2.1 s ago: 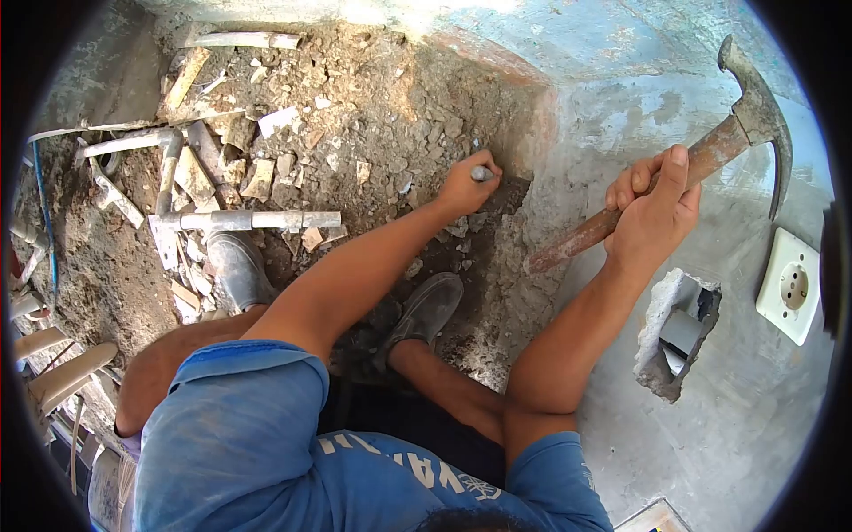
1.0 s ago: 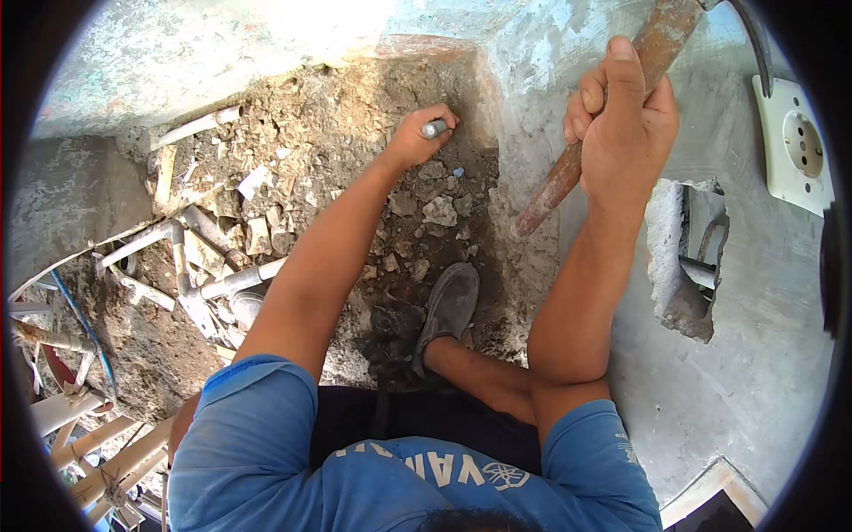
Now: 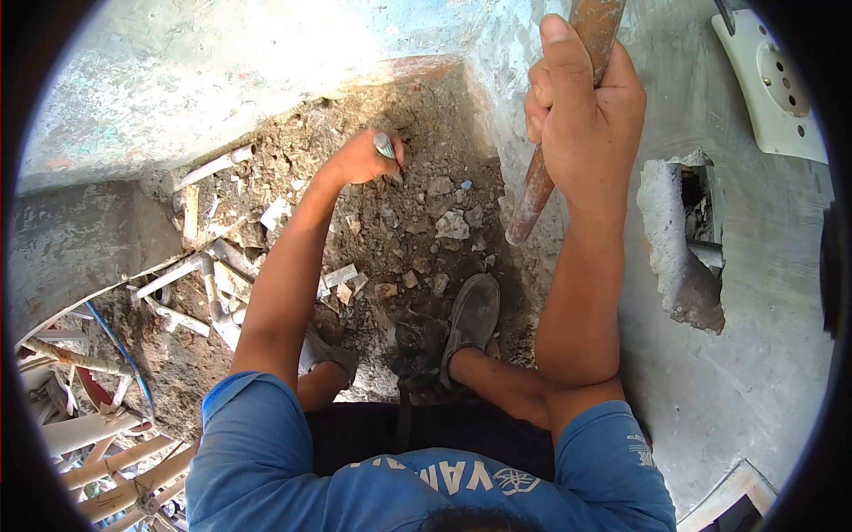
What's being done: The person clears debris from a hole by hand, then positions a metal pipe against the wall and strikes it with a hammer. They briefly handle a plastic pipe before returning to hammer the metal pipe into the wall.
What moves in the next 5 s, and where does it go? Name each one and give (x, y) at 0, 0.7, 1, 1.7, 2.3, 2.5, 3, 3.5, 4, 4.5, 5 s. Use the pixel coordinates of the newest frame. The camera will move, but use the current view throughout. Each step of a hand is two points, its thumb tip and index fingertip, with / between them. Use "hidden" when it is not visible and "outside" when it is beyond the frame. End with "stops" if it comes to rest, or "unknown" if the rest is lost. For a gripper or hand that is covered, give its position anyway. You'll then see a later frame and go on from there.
claw hammer with wooden handle: (592, 40) (591, 36) (590, 22) (561, 31) (429, 176) (414, 213) (409, 252) (367, 245) (432, 234) (314, 339) (378, 295)
metal pipe chisel with teal grip: (387, 150) (380, 116) (407, 166) (363, 176) (212, 302) (200, 336) (242, 319) (210, 351) (132, 394) (131, 359) (102, 373)
bent white PVC pipe with grey elbows: (229, 323) (229, 323) (229, 323) (229, 323) (229, 323) (229, 323) (261, 317) (246, 353) (152, 376) (151, 332) (100, 317)
left hand: (395, 171)/(397, 164) (406, 135)/(407, 125) (419, 178)/(419, 169) (373, 194)/(371, 184) (219, 329)/(212, 323) (207, 356)/(198, 340) (242, 331)/(242, 310) (211, 362)/(206, 346) (150, 404)/(141, 389) (147, 370)/(137, 356) (116, 375)/(98, 354)
right hand: (550, 20)/(551, 60) (548, 25)/(545, 58) (542, 23)/(543, 57) (513, 24)/(518, 52) (414, 136)/(413, 150) (404, 178)/(399, 200) (409, 210)/(399, 227) (367, 219)/(360, 237) (439, 205)/(422, 223) (304, 314)/(298, 332) (382, 278)/(371, 292)

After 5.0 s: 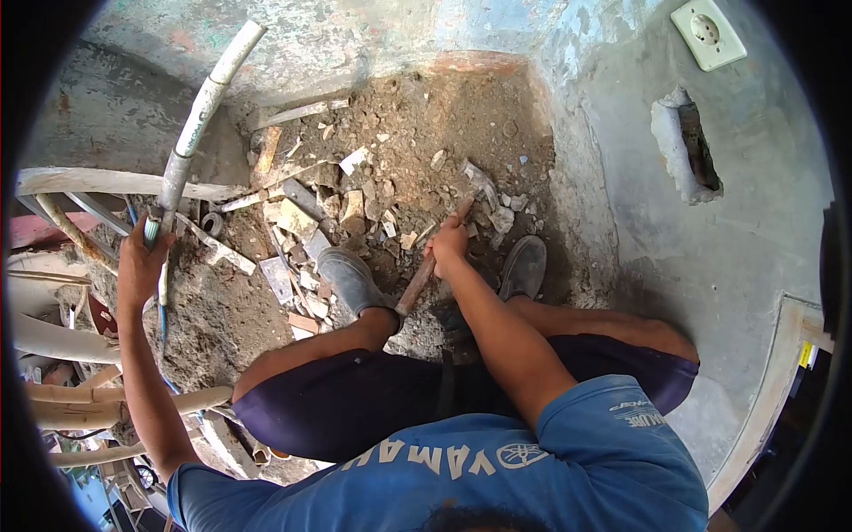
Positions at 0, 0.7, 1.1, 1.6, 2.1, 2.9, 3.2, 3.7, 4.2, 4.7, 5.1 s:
claw hammer with wooden handle: (449, 229) (440, 222) (417, 201) (395, 220) (445, 177) (499, 134) (505, 122) (495, 69) (421, 68) (429, 58) (430, 73)
metal pipe chisel with teal grip: (150, 231) (230, 283) (240, 285) (244, 280) (247, 211) (438, 100) (431, 92) (368, 63) (375, 59) (388, 62) (386, 60)
bent white PVC pipe with grey elbows: (176, 176) (248, 253) (254, 256) stops
left hand: (167, 235)/(154, 213) (234, 292)/(225, 278) (243, 293)/(233, 282) (247, 288)/(239, 280) (266, 215)/(260, 216) (445, 115)/(455, 104) (431, 95)/(435, 81) (383, 65)/(376, 57) (387, 72)/(379, 63) (392, 72)/(383, 62) (395, 71)/(389, 62)
right hand: (455, 212)/(442, 226) (442, 204)/(434, 221) (415, 175)/(407, 195) (383, 207)/(386, 225) (441, 162)/(452, 170) (492, 129)/(491, 141) (498, 122)/(497, 133) (479, 81)/(480, 87) (416, 79)/(432, 72) (425, 69)/(442, 64) (423, 83)/(440, 78)

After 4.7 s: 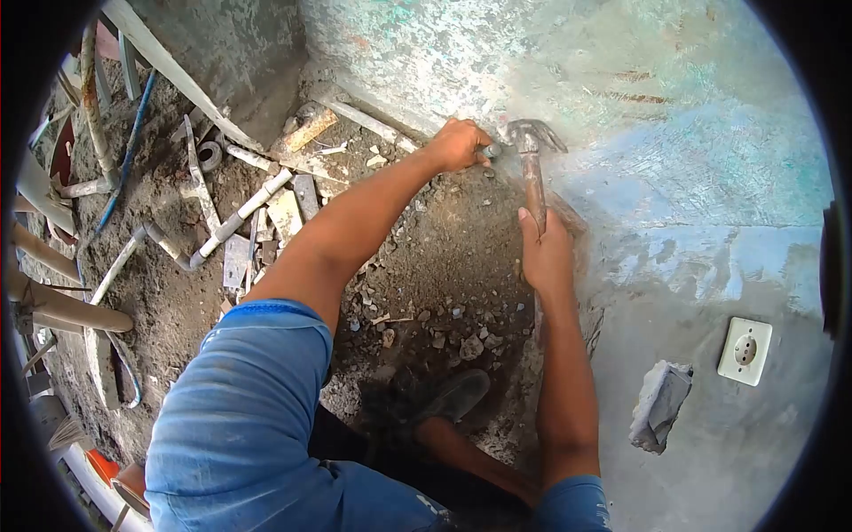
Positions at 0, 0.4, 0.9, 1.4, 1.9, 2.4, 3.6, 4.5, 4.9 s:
claw hammer with wooden handle: (535, 199) (525, 212) (537, 220) (580, 224) (618, 246) (672, 282) (706, 349) (639, 303) (615, 288)
left hand: (482, 165)/(482, 147) (487, 167)/(487, 153) (490, 169)/(495, 154) (491, 168)/(496, 153) (492, 169)/(499, 154) (492, 171)/(494, 154) stops
right hand: (526, 209)/(540, 212) (513, 218)/(527, 221) (523, 226)/(539, 229) (555, 224)/(557, 227) (592, 230)/(575, 235) (659, 252)/(634, 256) (703, 316)/(685, 320) unknown

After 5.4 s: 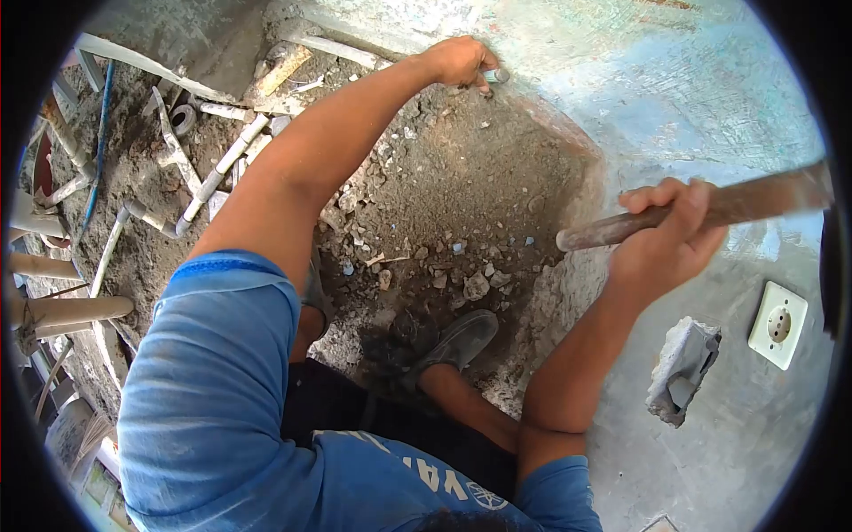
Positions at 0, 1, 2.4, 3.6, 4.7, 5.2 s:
claw hammer with wooden handle: (719, 207) (575, 173) (583, 200) (513, 184) (732, 247) (727, 243)
metal pipe chisel with teal grip: (491, 76) (496, 81) (502, 85) (490, 82) (479, 60) (490, 65)
left hand: (486, 91)/(480, 74) (487, 94)/(493, 80) (488, 94)/(490, 88) (484, 91)/(491, 81) (483, 77)/(488, 60) (499, 81)/(498, 62)
right hand: (704, 184)/(690, 184) (552, 184)/(550, 196) (562, 196)/(554, 209) (506, 186)/(500, 196) (703, 219)/(688, 224) (696, 218)/(679, 221)

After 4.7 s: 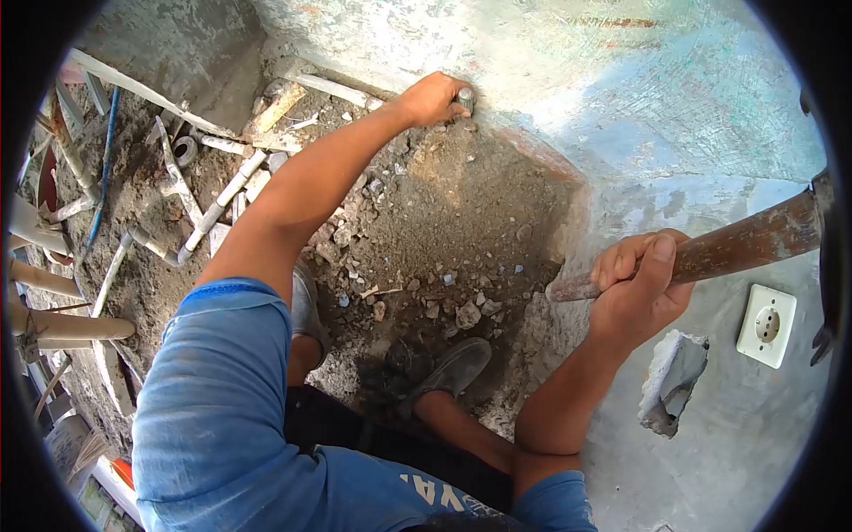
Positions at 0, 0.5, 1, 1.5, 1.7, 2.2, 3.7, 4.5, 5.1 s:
claw hammer with wooden handle: (699, 257) (695, 253) (521, 186) (560, 185) (569, 190) (675, 252) (521, 190) (759, 255) (712, 319)
metal pipe chisel with teal grip: (462, 96) (472, 101) (482, 104) (494, 114) (495, 117) (474, 107) (469, 115) (469, 105) (439, 86)
left hand: (466, 113)/(470, 95) (481, 116)/(480, 98) (481, 119)/(483, 103) (489, 129)/(491, 117) (489, 128)/(496, 114) (475, 120)/(483, 104) (466, 124)/(474, 110) (468, 117)/(478, 100) (446, 99)/(451, 86)
right hand: (667, 234)/(654, 240) (662, 234)/(646, 239) (515, 198)/(523, 208) (553, 198)/(545, 213) (547, 211)/(545, 224) (641, 236)/(619, 248) (512, 202)/(521, 210) (754, 214)/(714, 225) (705, 292)/(683, 292)

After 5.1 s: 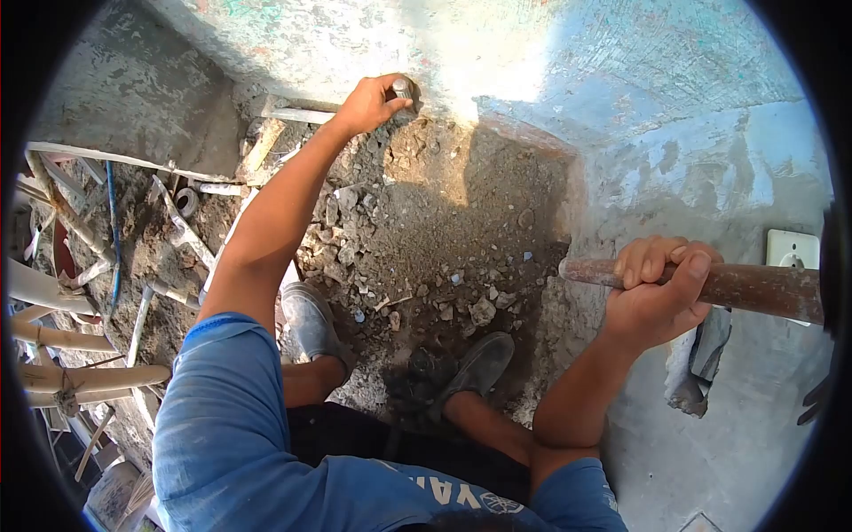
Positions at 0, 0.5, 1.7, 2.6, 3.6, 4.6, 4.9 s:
claw hammer with wooden handle: (719, 285) (721, 282) (696, 245) (701, 250) (609, 236) (673, 225) (687, 267)
metal pipe chisel with teal grip: (401, 92) (424, 138) (499, 205) (496, 172) (506, 141) (511, 146) (506, 139)
left hand: (411, 102)/(414, 88) (431, 142)/(433, 131) (495, 208)/(503, 198) (487, 180)/(499, 165) (496, 145)/(499, 137) stops
right hand: (704, 253)/(680, 257) (704, 251)/(681, 256) (673, 223)/(657, 231) (684, 233)/(670, 218) (571, 226)/(568, 227) (650, 195)/(635, 221) (671, 236)/(655, 251)

